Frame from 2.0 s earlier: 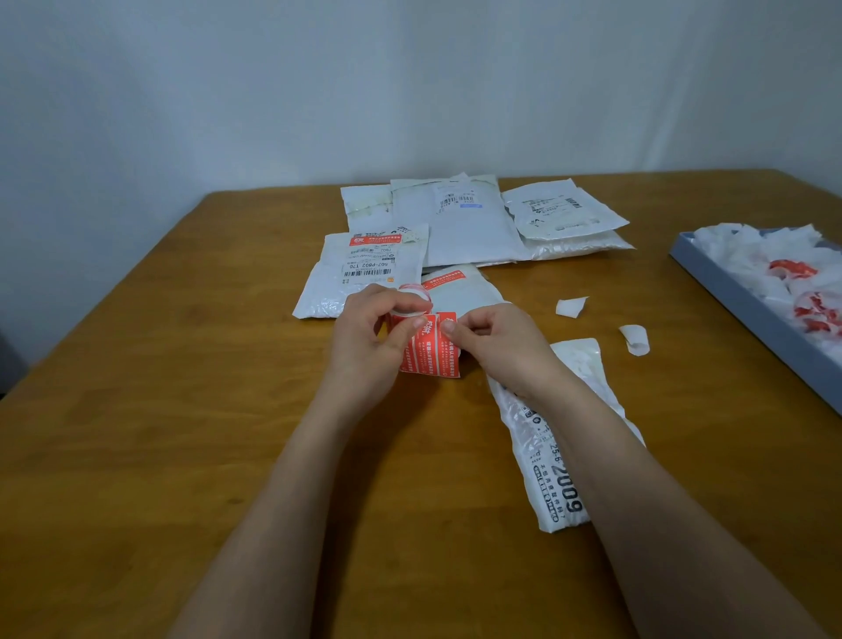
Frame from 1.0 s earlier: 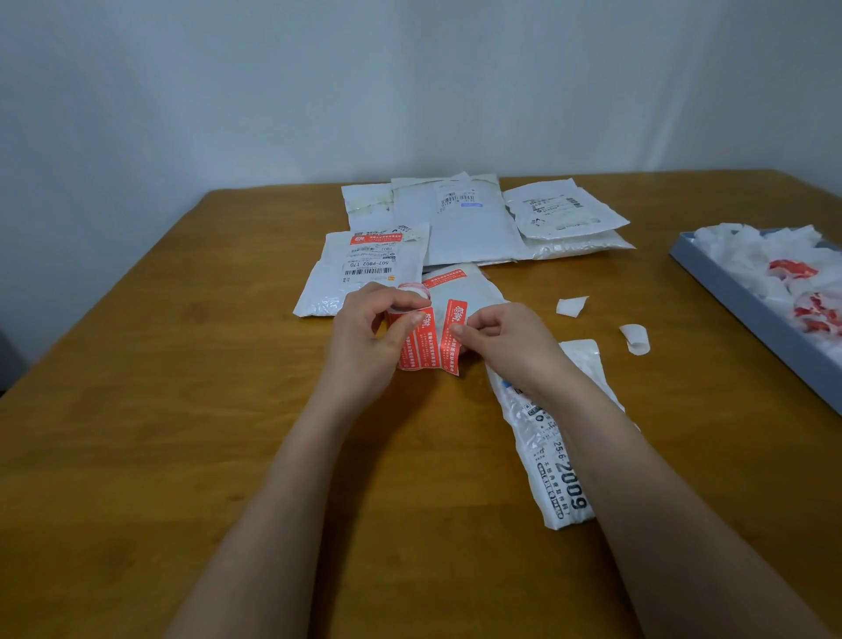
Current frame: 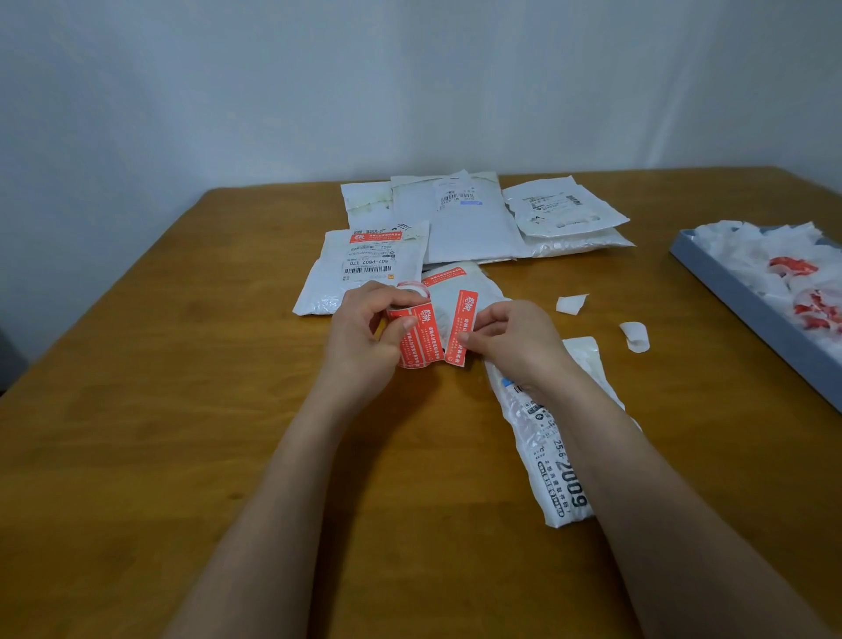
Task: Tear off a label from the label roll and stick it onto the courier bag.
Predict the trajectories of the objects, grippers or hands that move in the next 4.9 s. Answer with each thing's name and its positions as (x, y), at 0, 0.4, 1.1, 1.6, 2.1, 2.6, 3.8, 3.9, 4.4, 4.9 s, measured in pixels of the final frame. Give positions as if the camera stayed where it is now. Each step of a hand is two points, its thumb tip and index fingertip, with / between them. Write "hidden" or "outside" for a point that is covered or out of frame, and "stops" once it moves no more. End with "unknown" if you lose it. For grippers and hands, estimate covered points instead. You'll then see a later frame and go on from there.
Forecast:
red label sticker: (462, 328) (478, 313) (533, 282) (577, 284) (575, 288) (572, 290) (545, 312) (545, 312) (547, 312) (557, 304)
left hand: (415, 313)/(426, 293) (419, 317)/(429, 299) (438, 314)/(396, 257) (543, 296)/(530, 263) (546, 313)/(540, 312) (533, 312)/(541, 314) (535, 319)/(545, 321) stops
right hand: (453, 329)/(462, 323) (470, 315)/(477, 312) (523, 290)/(526, 283) (581, 282)/(570, 292) (579, 292)/(569, 297) (576, 293)/(565, 297) (545, 311)/(542, 302) (545, 314)/(542, 303) (550, 312)/(547, 308) (569, 299)/(567, 302)

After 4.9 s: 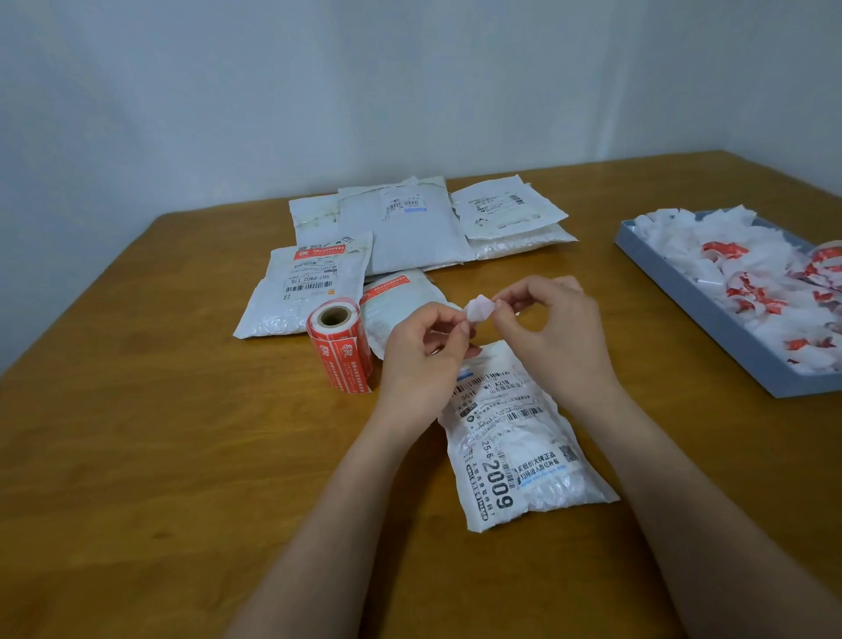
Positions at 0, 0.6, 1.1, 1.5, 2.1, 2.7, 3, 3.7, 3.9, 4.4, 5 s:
red label sticker: (483, 308) (512, 292) (580, 271) (605, 258) (582, 254) (508, 285) (493, 306) (473, 310) (472, 314) (473, 321) (478, 322)
white label backing strip: (472, 312) (477, 307) (492, 292) (527, 284) (548, 310) stops
left hand: (465, 325)/(472, 328) (460, 321)/(467, 321) (462, 307)/(468, 306) (512, 286)/(530, 288) (518, 271)/(529, 277) (457, 284)/(475, 315) (452, 311)/(466, 328) (436, 305)/(443, 314) (436, 313)/(444, 320) (441, 322)/(441, 336) (440, 323)/(441, 338)
right hand: (494, 303)/(491, 306) (538, 282)/(525, 287) (624, 267)/(606, 265) (652, 265)/(633, 260) (633, 258)/(620, 252) (550, 277)/(545, 280) (531, 293)/(524, 296) (509, 299)/(503, 306) (504, 308)/(502, 309) stops

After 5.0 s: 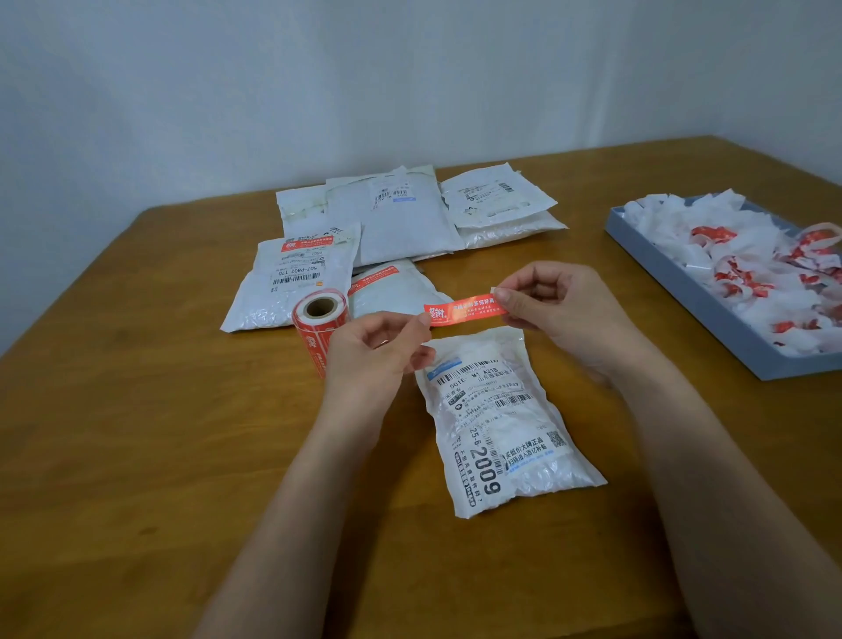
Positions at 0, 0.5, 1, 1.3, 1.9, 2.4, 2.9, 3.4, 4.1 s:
red label sticker: (464, 310) (473, 316) (465, 323) (464, 342) (464, 348) (465, 351) (466, 354) stops
left hand: (426, 312)/(427, 327) (435, 300)/(442, 321) (432, 333)/(430, 340) (432, 347)/(429, 352) (433, 343)/(431, 357) (443, 344)/(436, 360) (451, 350)/(443, 370) (451, 344)/(448, 369) (444, 348)/(442, 365)
right hand: (494, 296)/(493, 295) (504, 303)/(504, 302) (492, 310)/(496, 311) (488, 325)/(494, 330) (484, 324)/(489, 330) (485, 332)/(489, 336) (488, 337)/(491, 341) stops

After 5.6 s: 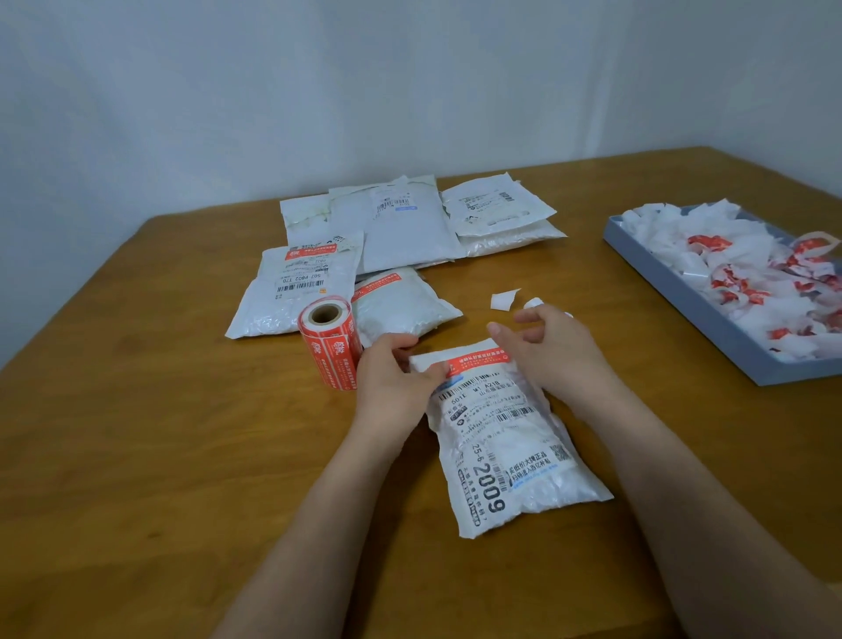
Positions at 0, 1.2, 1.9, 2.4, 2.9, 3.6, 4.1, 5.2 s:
red label sticker: (474, 361) (462, 356) (462, 354) (463, 352) (458, 338) (467, 342) (466, 340) (455, 326)
white courier bag marked 2009: (501, 436) (495, 439) (485, 441) (483, 440) (469, 422) (480, 422) (483, 419) (461, 403)
left hand: (447, 358)/(419, 333) (461, 343)/(445, 339) (450, 349)/(442, 345) (442, 349)/(441, 345) (437, 328)/(440, 328) (471, 349)/(462, 347) (462, 351)/(454, 347) (424, 341)/(433, 338)
right hand: (486, 320)/(509, 312) (460, 342)/(476, 308) (477, 341)/(472, 313) (484, 343)/(475, 311) (478, 328)/(465, 310) (461, 353)/(472, 312) (466, 351)/(477, 327) (490, 330)/(477, 301)

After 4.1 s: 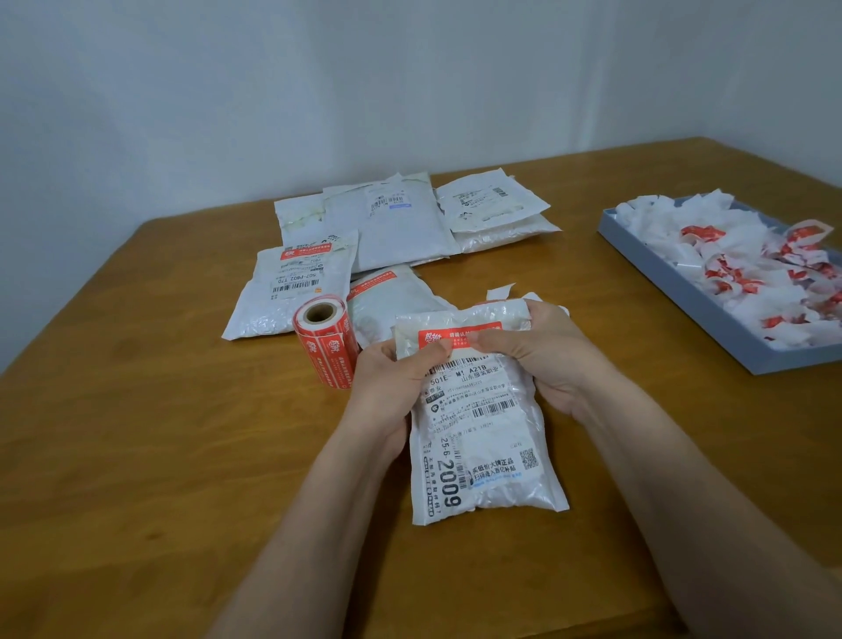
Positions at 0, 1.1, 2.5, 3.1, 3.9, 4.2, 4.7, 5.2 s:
red label sticker: (460, 336) (450, 322) (452, 326) (464, 325) (470, 283) (414, 237) (417, 127) (267, 172)
white courier bag marked 2009: (478, 414) (457, 398) (467, 403) (480, 401) (480, 365) (446, 314) (417, 199) (281, 218)
left hand: (456, 346)/(448, 343) (419, 338)/(427, 335) (422, 325)/(435, 334) (456, 325)/(451, 322) (445, 265)/(452, 270) (352, 228)/(394, 238) (398, 219)/(354, 168) (250, 216)/(227, 214)
right hand: (461, 347)/(472, 323) (484, 325)/(471, 297) (480, 318)/(481, 294) (456, 328)/(479, 300) (487, 256)/(485, 245) (476, 297)/(466, 289) (461, 206)/(449, 194) (404, 243)/(402, 230)

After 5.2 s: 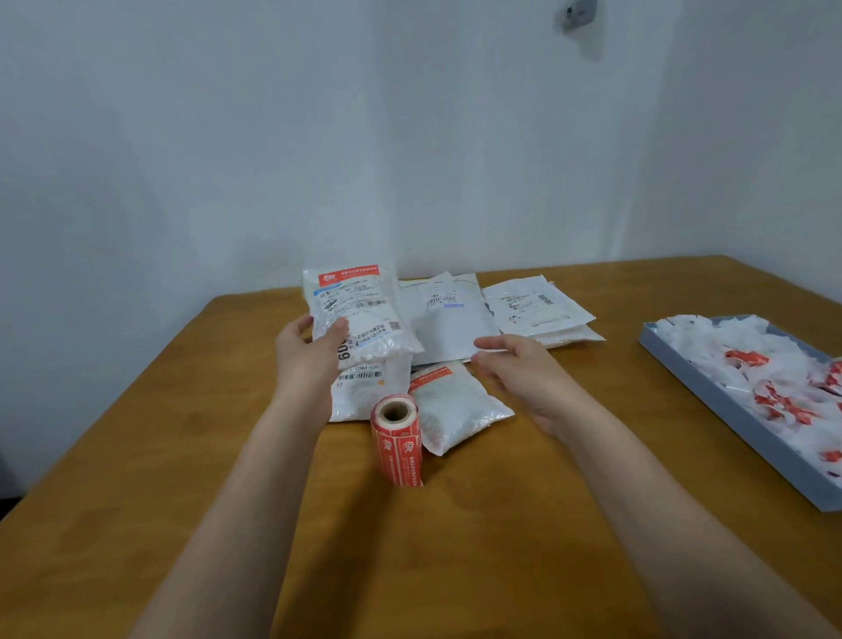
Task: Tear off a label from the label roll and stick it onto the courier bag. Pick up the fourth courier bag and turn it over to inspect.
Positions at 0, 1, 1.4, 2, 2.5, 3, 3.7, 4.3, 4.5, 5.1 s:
red label sticker: (349, 275) (333, 339) stops
white courier bag marked 2009: (360, 318) (346, 376) (333, 382) stops
white label backing strip: hidden (591, 409) (600, 412) (614, 417) (650, 424) (760, 395) hidden hidden hidden hidden
flat white paper scrap: hidden hidden (554, 402) (592, 416) (632, 423) (745, 393) hidden hidden hidden hidden
curled white paper scrap: hidden (616, 426) (623, 427) (634, 428) (668, 426) (780, 400) hidden hidden hidden hidden
left hand: (345, 321)/(320, 314) (320, 360)/(313, 331) (441, 342)/(452, 314) (585, 437)/(592, 396) (613, 427)/(625, 400) (649, 413)/(676, 389) (616, 409)/(637, 389) (544, 382)/(548, 363) (527, 364)/(525, 348) (502, 358)/(503, 342)
right hand: (475, 352)/(471, 339) (488, 389)/(480, 380) (553, 397)/(550, 371) (608, 438)/(612, 384) (621, 427)/(619, 405) (732, 386)/(728, 389) (773, 393)/(797, 374) (632, 371)/(653, 340) (582, 358)/(598, 329) (548, 340)/(566, 315)

